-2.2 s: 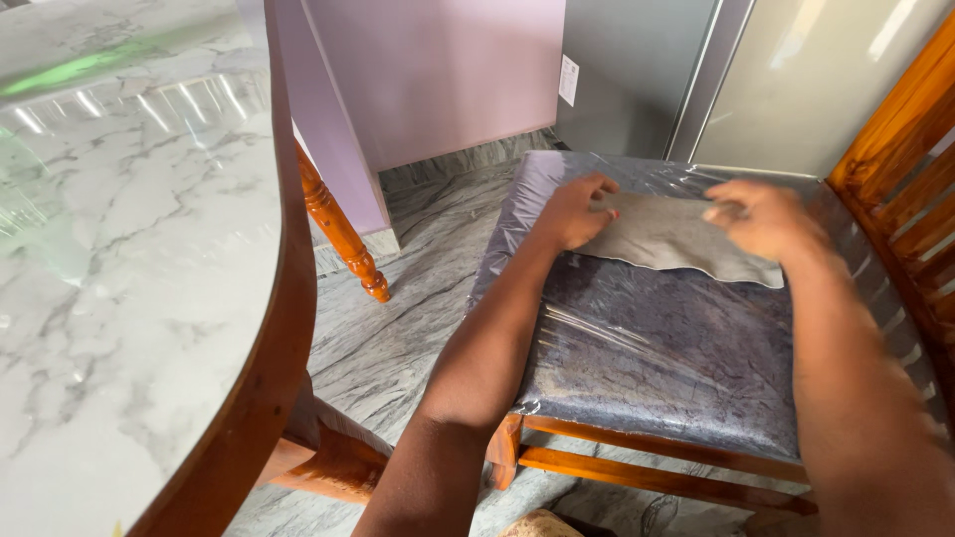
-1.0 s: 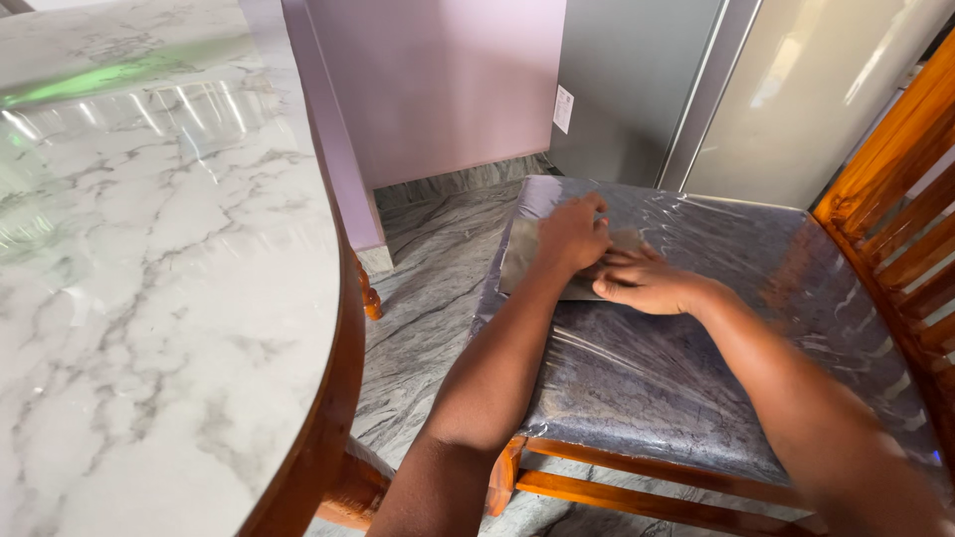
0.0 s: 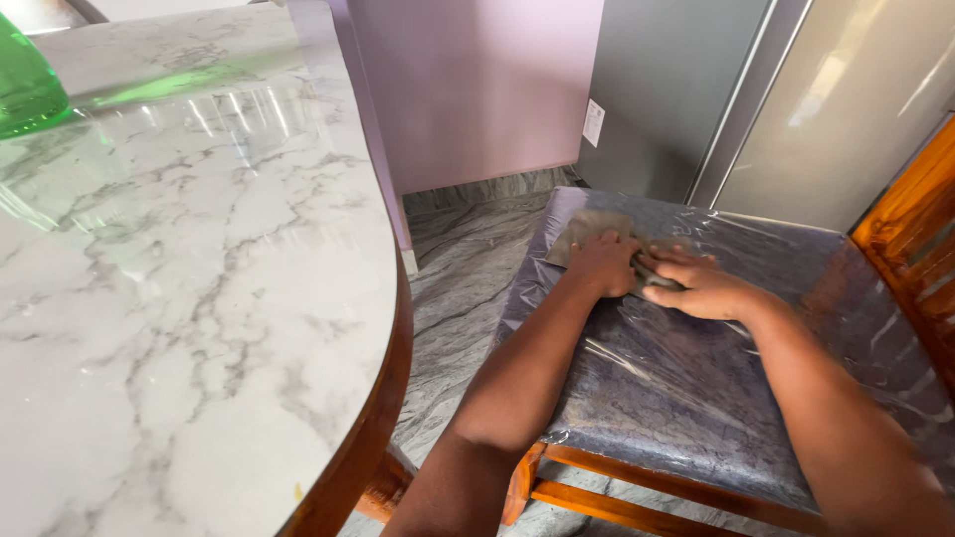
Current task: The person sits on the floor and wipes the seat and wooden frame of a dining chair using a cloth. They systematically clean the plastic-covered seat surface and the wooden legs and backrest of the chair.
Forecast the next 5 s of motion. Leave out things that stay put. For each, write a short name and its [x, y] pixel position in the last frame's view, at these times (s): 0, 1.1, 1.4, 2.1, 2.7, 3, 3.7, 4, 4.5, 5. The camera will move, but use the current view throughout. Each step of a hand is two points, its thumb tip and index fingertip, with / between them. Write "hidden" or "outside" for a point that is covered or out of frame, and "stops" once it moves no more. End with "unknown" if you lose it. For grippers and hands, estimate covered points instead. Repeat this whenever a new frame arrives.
grey cleaning cloth: [615, 251] [769, 253] [830, 270] [595, 301] [825, 311] [813, 344] [746, 408] [706, 361] [566, 258] [513, 294]
left hand: [635, 273]/[635, 241] [622, 252]/[605, 231] [623, 250]/[604, 232] [654, 245]/[642, 248] [631, 270]/[621, 260] [648, 286]/[638, 268] [846, 466]/[887, 425] [784, 411]/[810, 391] [634, 251]/[620, 223] [569, 267]/[539, 236]
right hand: [647, 293]/[643, 258] [746, 279]/[761, 261] [805, 290]/[825, 277] [610, 307]/[608, 291] [818, 319]/[854, 316] [827, 371]/[842, 341] [835, 408]/[818, 390] [880, 404]/[879, 385] [872, 392]/[878, 385] [873, 391]/[872, 384]

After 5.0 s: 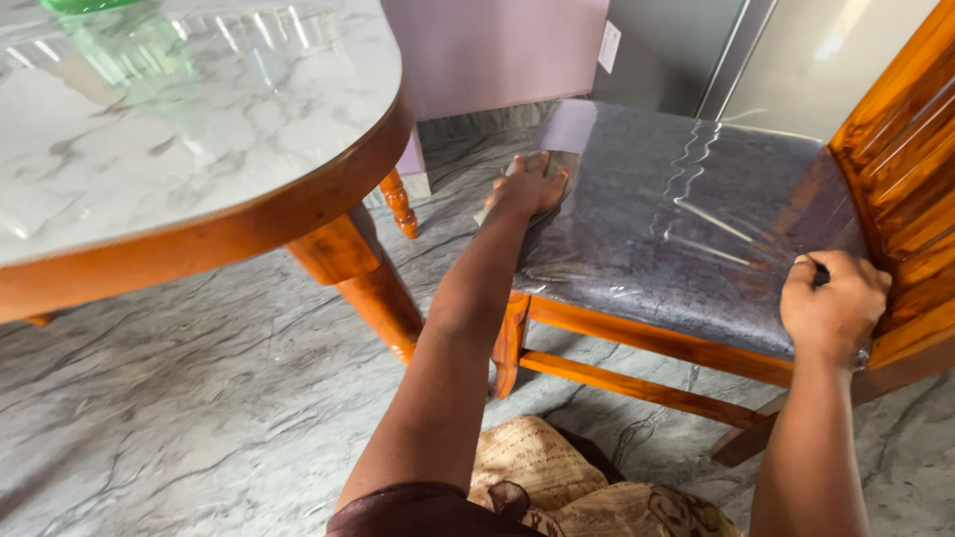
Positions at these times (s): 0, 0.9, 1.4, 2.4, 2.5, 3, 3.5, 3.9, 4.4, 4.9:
grey cleaning cloth: [518, 198] [527, 262] [543, 263] [608, 279] [619, 281] [722, 306] [687, 299] [573, 273] [530, 273] [614, 288]
left hand: [565, 173]/[543, 150] [574, 255]/[563, 217] [581, 297]/[596, 238] [628, 344]/[650, 255] [642, 346]/[663, 257] [742, 364]/[764, 277] [714, 316]/[733, 272] [604, 326]/[613, 243] [568, 312]/[569, 241] [652, 319]/[662, 257]

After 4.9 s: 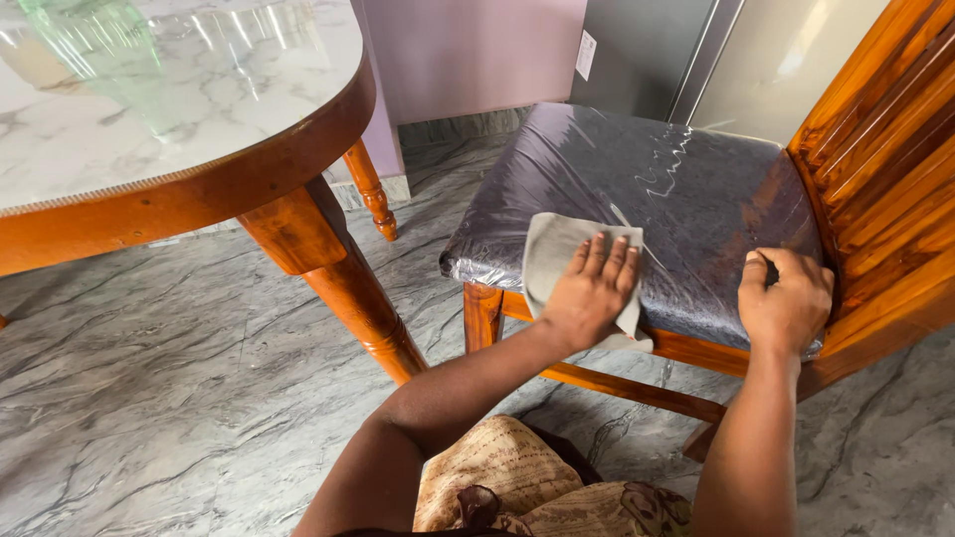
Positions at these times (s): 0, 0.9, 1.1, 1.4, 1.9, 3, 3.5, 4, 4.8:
grey cleaning cloth: [583, 277] [646, 288] [608, 280] [566, 275] [510, 269] [627, 298] [725, 330] [624, 303] [650, 308]
left hand: [619, 307]/[627, 247] [706, 345]/[685, 234] [650, 346]/[658, 251] [612, 329]/[609, 242] [545, 268]/[530, 222] [558, 185]/[555, 193] [566, 205]/[564, 207] [564, 204]/[562, 208] [558, 206]/[556, 208]
right hand: [758, 260]/[760, 258] [759, 266]/[762, 263] [767, 272]/[767, 264] [772, 274]/[772, 269] [774, 272]/[775, 266] [615, 271]/[626, 248] [736, 287]/[738, 266] [604, 269]/[628, 252] [643, 279]/[650, 266]

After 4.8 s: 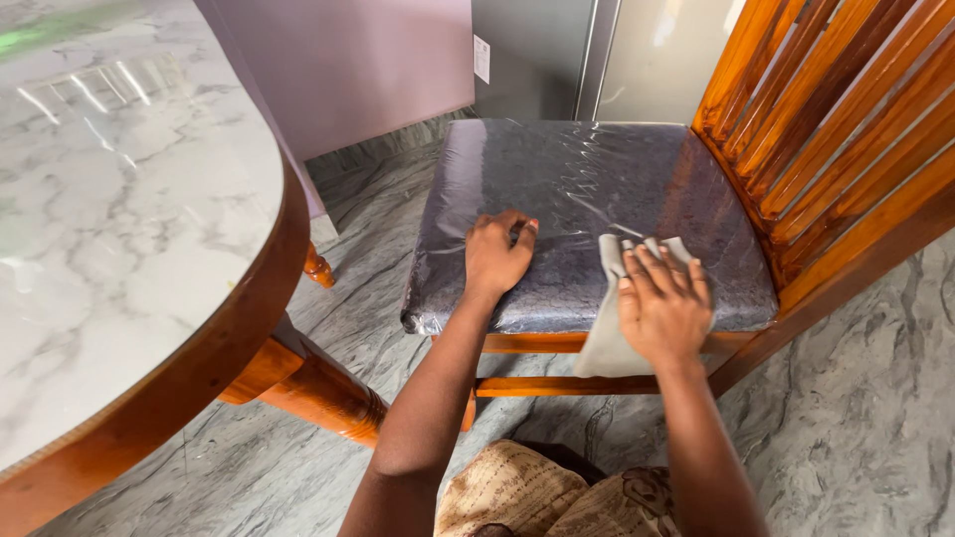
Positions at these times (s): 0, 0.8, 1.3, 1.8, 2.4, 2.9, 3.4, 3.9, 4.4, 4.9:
grey cleaning cloth: [642, 304] [654, 308] [589, 300] [666, 265] [707, 268] [692, 291] [613, 279] [623, 237] [677, 226] [641, 276]
right hand: [629, 279]/[630, 263] [645, 271]/[651, 255] [540, 267]/[555, 235] [630, 220]/[646, 196] [680, 224]/[692, 209] [655, 270]/[660, 248] [566, 256]/[564, 233] [588, 212]/[583, 194] [630, 197]/[652, 173] [589, 270]/[594, 230]

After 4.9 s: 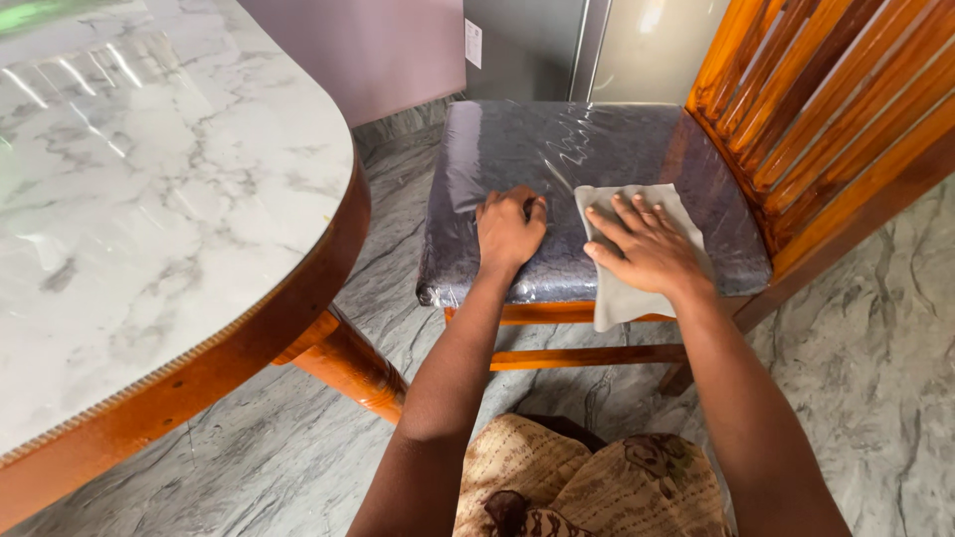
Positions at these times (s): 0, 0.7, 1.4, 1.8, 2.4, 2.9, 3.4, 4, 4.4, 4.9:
grey cleaning cloth: [639, 251] [689, 227] [697, 204] [705, 234] [699, 217] [678, 176] [668, 144] [572, 185] [566, 187] [538, 172]
left hand: [539, 202]/[535, 203] [537, 206]/[533, 209] [538, 205]/[534, 207] [540, 207]/[538, 205] [551, 207]/[547, 196] [555, 195]/[551, 188] [559, 193]/[551, 183] [563, 170]/[555, 161] [588, 198]/[583, 177] [577, 181]/[567, 161]
right hand: [590, 246]/[593, 209] [647, 204]/[659, 176] [658, 185]/[684, 174] [643, 233]/[660, 201] [647, 220]/[655, 189] [636, 181]/[641, 158] [631, 141]/[645, 122] [569, 188]/[564, 176] [599, 199]/[586, 186] [611, 191]/[599, 168]

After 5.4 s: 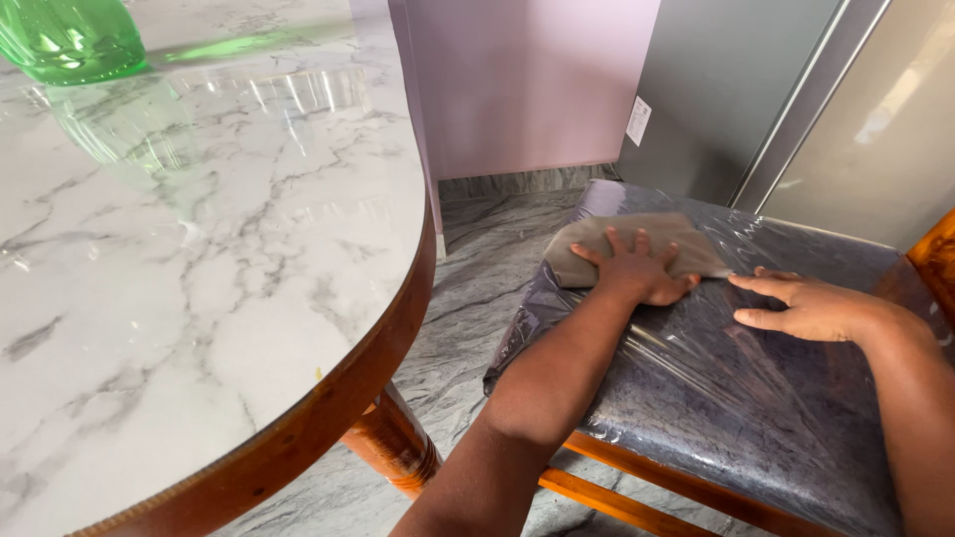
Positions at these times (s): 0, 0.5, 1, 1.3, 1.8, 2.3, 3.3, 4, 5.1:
grey cleaning cloth: [633, 254] [704, 317] [759, 308] [854, 428] [721, 389] [714, 362] [581, 357] [581, 405] [630, 432]
left hand: [696, 281]/[673, 245] [713, 280]/[714, 276] [671, 278]/[649, 245] [677, 283]/[652, 245] [756, 335]/[738, 291] [798, 376]/[729, 301] [613, 335]/[557, 287] [654, 468]/[619, 352] [686, 425]/[650, 359]
right hand: [741, 317]/[742, 281] [713, 314]/[724, 249] [740, 318]/[748, 285] [814, 431]/[825, 381] [679, 386]/[687, 352] [850, 404]/[856, 382] [842, 393]/[852, 387] [842, 394]/[852, 388] [842, 402]/[852, 395]

